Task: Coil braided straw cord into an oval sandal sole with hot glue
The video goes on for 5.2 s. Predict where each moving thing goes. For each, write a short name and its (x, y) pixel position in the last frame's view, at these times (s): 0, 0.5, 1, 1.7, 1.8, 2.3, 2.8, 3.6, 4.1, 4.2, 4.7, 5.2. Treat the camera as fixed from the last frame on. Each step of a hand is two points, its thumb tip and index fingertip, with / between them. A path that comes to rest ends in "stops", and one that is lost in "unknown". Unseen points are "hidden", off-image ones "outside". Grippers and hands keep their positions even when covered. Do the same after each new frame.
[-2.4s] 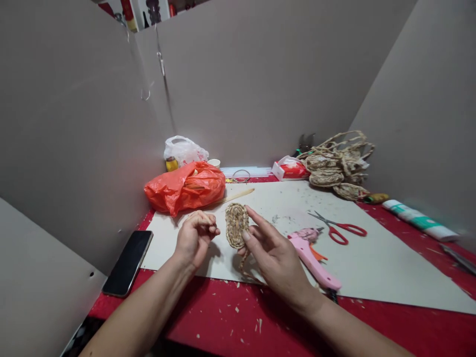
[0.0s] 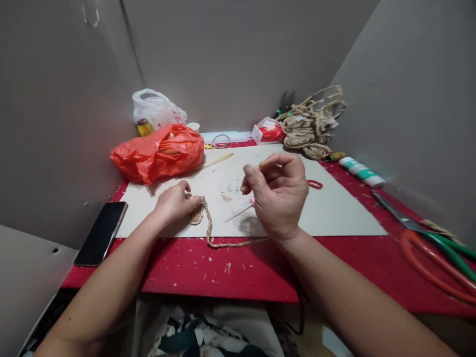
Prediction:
coiled braided straw sole: (196, 211) (201, 206) (199, 195) (199, 195) (199, 196) (199, 196) (159, 171) (164, 184) (174, 186) stops
pink hot glue gun: (253, 202) (253, 202) (253, 202) (253, 202) (253, 202) (253, 202) (253, 202) (417, 126) (240, 212) (215, 225) (236, 208) (216, 233)
left hand: (202, 198)/(191, 195) (207, 206)/(199, 198) (210, 190)/(204, 184) (207, 187)/(205, 189) (207, 187)/(206, 189) (206, 185)/(204, 186) (165, 162)/(160, 162) (171, 169)/(171, 174) (180, 170)/(180, 177) (176, 168)/(178, 174) (181, 169)/(181, 173) (182, 168)/(180, 168)
right hand: (247, 169)/(262, 172) (254, 156)/(254, 157) (212, 194)/(206, 186) (216, 199)/(211, 186) (216, 200)/(209, 187) (217, 203)/(212, 188) (250, 182)/(251, 179) (388, 147)/(379, 147) (219, 223)/(203, 213) (199, 241)/(179, 222) (215, 211)/(204, 195) (205, 251)/(185, 227)

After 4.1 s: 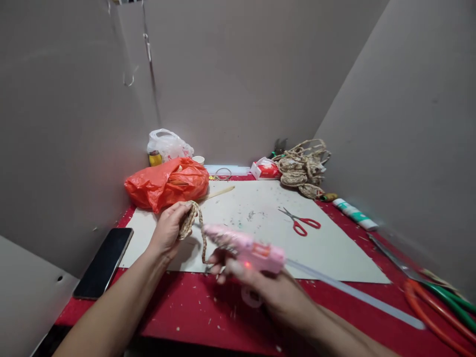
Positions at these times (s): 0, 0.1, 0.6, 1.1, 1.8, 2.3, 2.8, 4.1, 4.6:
coiled braided straw sole: (187, 219) (186, 218) (188, 219) (188, 218) (197, 228) stops
pink hot glue gun: (249, 252) (226, 262) (245, 244) (225, 268) (252, 247) stops
left hand: (194, 205)/(193, 211) (191, 203)/(190, 207) (195, 204)/(193, 207) (196, 203)/(193, 202) (204, 209)/(202, 206) stops
right hand: (232, 262)/(216, 249) (213, 278)/(193, 257) (225, 248)/(214, 230) (214, 289)/(195, 262) (230, 253)/(220, 223) (228, 253)/(218, 233) (229, 249)/(219, 223) (227, 251)/(218, 227) (227, 253)/(217, 229)

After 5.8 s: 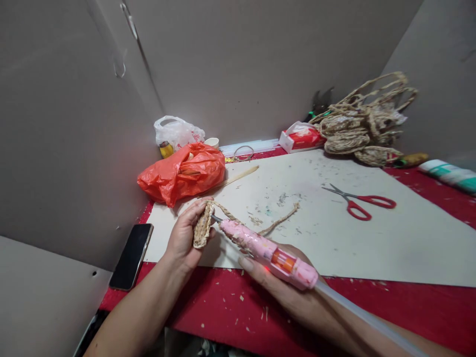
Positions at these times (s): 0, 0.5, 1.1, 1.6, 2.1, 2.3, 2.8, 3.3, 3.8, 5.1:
coiled braided straw sole: (202, 225) (201, 224) (201, 224) (200, 224) (190, 219) (182, 219) (192, 223) (200, 226) (206, 230) (205, 234)
pink hot glue gun: (269, 255) (267, 255) (267, 261) (265, 268) (262, 301) (237, 281) (231, 291) stops
left hand: (206, 205)/(209, 199) (204, 204)/(209, 199) (203, 205)/(207, 200) (203, 205)/(206, 200) (191, 200)/(195, 196) (183, 198)/(186, 192) (197, 205)/(197, 199) (205, 213)/(204, 204) (209, 215)/(208, 208) (204, 213)/(206, 201)
right hand: (240, 261)/(228, 247) (241, 263)/(226, 250) (239, 266)/(224, 246) (240, 271)/(222, 257) (241, 294)/(256, 306) (250, 286)/(255, 292) (250, 278)/(246, 269) (221, 237)/(218, 223) (226, 243)/(219, 233) (220, 252)/(213, 245)

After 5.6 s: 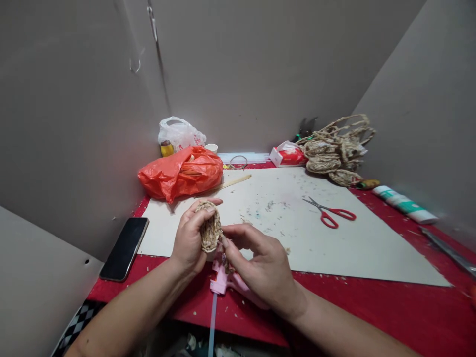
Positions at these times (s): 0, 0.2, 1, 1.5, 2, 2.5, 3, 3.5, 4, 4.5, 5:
coiled braided straw sole: (210, 228) (210, 228) (216, 219) (227, 212) (228, 215) (222, 211) (223, 211) (225, 212) (221, 207) (218, 201) (222, 205)
left hand: (214, 210)/(218, 202) (214, 211)/(218, 205) (208, 199)/(217, 197) (231, 209)/(234, 211) (235, 212)/(239, 213) (227, 208)/(230, 209) (228, 211)/(231, 208) (231, 215)/(232, 212) (226, 209)/(227, 201) (222, 206)/(218, 196) (226, 208)/(224, 200)
right hand: (226, 240)/(220, 233) (226, 241)/(219, 236) (222, 232)/(223, 226) (240, 217)/(237, 214) (240, 219)/(236, 219) (240, 216)/(228, 214) (251, 220)/(231, 211) (260, 212)/(246, 200) (245, 218)/(243, 193) (234, 222)/(233, 211) (232, 228)/(239, 210)

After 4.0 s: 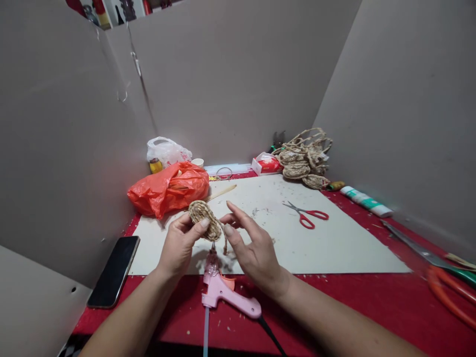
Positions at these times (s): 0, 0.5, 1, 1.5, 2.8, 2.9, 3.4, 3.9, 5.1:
coiled braided straw sole: (205, 220) (202, 215) (206, 219) (207, 223) (200, 221) (199, 220) (214, 212) (215, 235) (189, 225)
left hand: (209, 222)/(210, 215) (205, 219)/(202, 210) (209, 221)/(207, 213) (214, 224)/(212, 217) (208, 220)/(206, 215) (208, 220)/(205, 216) (192, 209)/(191, 196) (226, 241)/(222, 231) (198, 215)/(193, 216)
right hand: (226, 229)/(223, 207) (217, 234)/(216, 223) (216, 240)/(221, 222) (220, 240)/(220, 224) (221, 244)/(221, 218) (219, 241)/(219, 224) (235, 221)/(235, 221) (231, 239)/(230, 241) unknown

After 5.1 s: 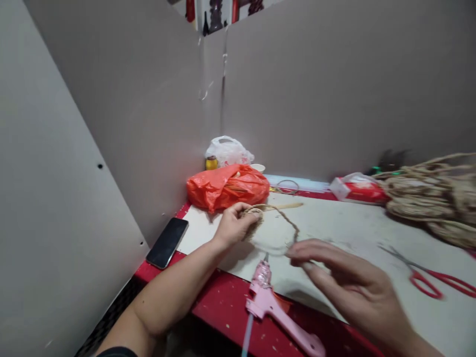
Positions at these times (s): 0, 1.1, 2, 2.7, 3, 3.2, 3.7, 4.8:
coiled braided straw sole: (251, 222) (280, 244) (258, 241) (256, 255) (263, 254) (263, 247) (286, 241) (267, 211)
pink hot glue gun: (266, 300) (266, 300) (271, 301) (420, 291) (375, 233) (349, 241) (338, 247) (366, 269)
left hand: (266, 215)/(257, 215) (294, 237)/(284, 239) (261, 246)/(255, 235) (269, 258)/(262, 245) (262, 267)/(261, 254) (261, 254)/(259, 248) (275, 240)/(281, 244) (276, 217)/(268, 214)

